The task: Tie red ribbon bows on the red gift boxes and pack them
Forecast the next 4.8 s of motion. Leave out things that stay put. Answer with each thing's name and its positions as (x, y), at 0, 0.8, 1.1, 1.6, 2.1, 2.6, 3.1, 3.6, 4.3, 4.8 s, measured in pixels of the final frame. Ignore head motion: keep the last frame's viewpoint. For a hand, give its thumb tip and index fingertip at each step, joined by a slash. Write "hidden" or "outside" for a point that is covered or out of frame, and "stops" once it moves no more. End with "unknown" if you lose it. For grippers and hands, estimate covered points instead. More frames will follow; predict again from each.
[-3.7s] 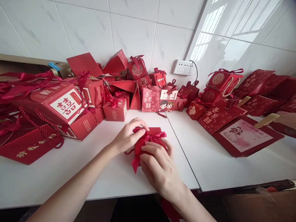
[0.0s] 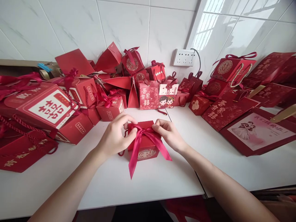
red gift box with gold emblem, ribbon bow and cord handles: (144, 141) (142, 137) (142, 137) (144, 136) (146, 143) (146, 144) (146, 145) (148, 146) (149, 142) (147, 141)
left hand: (133, 128)/(135, 126) (134, 123)/(127, 131) (134, 119)/(129, 129) (133, 125)/(127, 133) (139, 125)/(128, 135) (141, 128)/(135, 135) (141, 127)/(138, 135) (141, 128)/(133, 135) (138, 126)/(133, 134) (140, 123)/(132, 133)
right hand: (151, 124)/(160, 132) (152, 122)/(159, 130) (151, 124)/(158, 131) (153, 121)/(160, 130) (152, 135)/(143, 135) (155, 136)/(142, 139) (155, 136)/(142, 143) (159, 123)/(174, 133) (157, 128)/(165, 135) (155, 129)/(164, 134)

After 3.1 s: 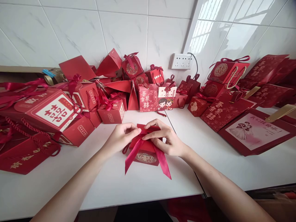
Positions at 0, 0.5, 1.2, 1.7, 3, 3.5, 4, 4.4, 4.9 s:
red gift box with gold emblem, ribbon bow and cord handles: (146, 146) (147, 147) (149, 143) (147, 142) (152, 142) (151, 141) stops
right hand: (154, 137)/(142, 144) (158, 124)/(172, 133) (155, 129)/(164, 135) (154, 130)/(163, 135) (152, 132)/(150, 131) (158, 120)/(161, 125) (157, 122)/(164, 132) (157, 121)/(160, 131) (163, 120)/(164, 124)

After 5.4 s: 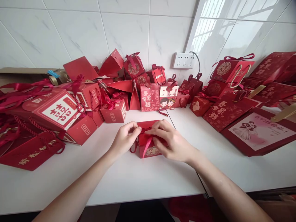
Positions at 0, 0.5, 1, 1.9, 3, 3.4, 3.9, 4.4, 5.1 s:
red gift box with gold emblem, ribbon bow and cord handles: (150, 139) (149, 139) (149, 138) (152, 140) (156, 121) (155, 123) (151, 126) stops
left hand: (141, 127)/(135, 135) (140, 127)/(135, 134) (140, 126)/(135, 134) (139, 126)/(133, 132) (138, 129)/(139, 133) (129, 124)/(130, 127) (146, 134)/(142, 133) (145, 130)/(143, 136) (137, 121)/(135, 126)
right hand: (155, 138)/(145, 136) (149, 141)/(147, 140) (144, 150)/(140, 148) (161, 118)/(163, 126) (158, 133)/(159, 108) (156, 135)/(156, 111) (151, 138)/(152, 115) (153, 137)/(152, 115) (154, 139)/(155, 112)

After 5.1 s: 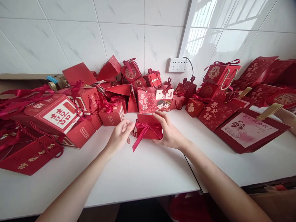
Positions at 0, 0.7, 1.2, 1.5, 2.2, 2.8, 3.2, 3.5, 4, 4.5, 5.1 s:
red gift box with gold emblem, ribbon bow and cord handles: (149, 127) (148, 128) (146, 129) (146, 131) (147, 130) (146, 130) (146, 130) (146, 130) (145, 130) (144, 128) (140, 129)
left hand: (135, 123)/(133, 128) (138, 127)/(134, 132) (137, 127)/(133, 133) (138, 128)/(132, 135) (137, 127)/(131, 135) (135, 126)/(130, 135) (135, 127)/(130, 134) (135, 127)/(130, 134) (135, 127)/(130, 135) (136, 130)/(133, 134) (145, 143)/(141, 146)
right hand: (151, 140)/(151, 114) (158, 126)/(159, 115) (155, 127)/(161, 128) (155, 125)/(160, 129) (155, 125)/(161, 130) (156, 123)/(162, 131) (156, 123)/(161, 131) (157, 123)/(161, 125) (160, 129)/(155, 114) (150, 140)/(152, 112) (144, 144)/(156, 116)

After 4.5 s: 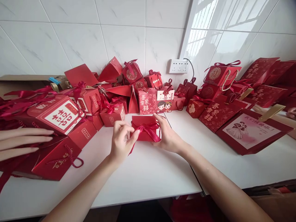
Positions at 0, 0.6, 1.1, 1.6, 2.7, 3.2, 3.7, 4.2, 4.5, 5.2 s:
red gift box with gold emblem, ribbon bow and cord handles: (145, 129) (142, 130) (143, 134) (144, 131) (145, 129) (178, 130) (267, 193) (249, 202) outside hidden
left hand: (137, 130)/(134, 135) (146, 144)/(143, 147) (146, 151)/(142, 154) (124, 126)/(123, 135) (126, 127)/(123, 132) (126, 123)/(124, 127) (129, 125)/(126, 129) unknown
right hand: (152, 141)/(153, 113) (145, 144)/(158, 117) (147, 149)/(161, 124) (148, 146)/(160, 120) (149, 141)/(159, 118) (185, 140)/(198, 121) outside/(264, 192) outside/(252, 201) unknown

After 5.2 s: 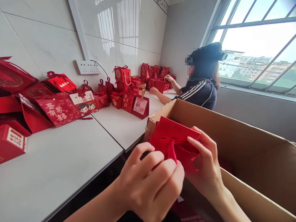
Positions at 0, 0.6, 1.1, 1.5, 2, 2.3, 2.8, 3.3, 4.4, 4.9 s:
red gift box with gold emblem, ribbon bow and cord handles: (175, 145) (227, 133) (205, 137) (188, 138) (182, 137) (179, 135) (175, 135) hidden hidden hidden
small red gift box with white label and ribbon bow: (9, 144) (9, 144) (9, 144) (9, 144) (9, 144) (9, 144) (9, 144) (9, 144) (24, 145) (64, 141)
left hand: (174, 175)/(181, 170) (166, 128)/(167, 127) (165, 131)/(166, 132) (165, 131)/(167, 132) (165, 131)/(167, 132) (165, 131)/(167, 132) (165, 132)/(168, 132) (112, 136)/(117, 133) (29, 142)/outside (33, 141)/(27, 139)
right hand: (180, 156)/(188, 138) (244, 132)/(233, 132) (212, 135)/(210, 134) (190, 138)/(193, 130) (184, 139)/(187, 131) (177, 134)/(174, 126) (171, 135)/(168, 131) unknown

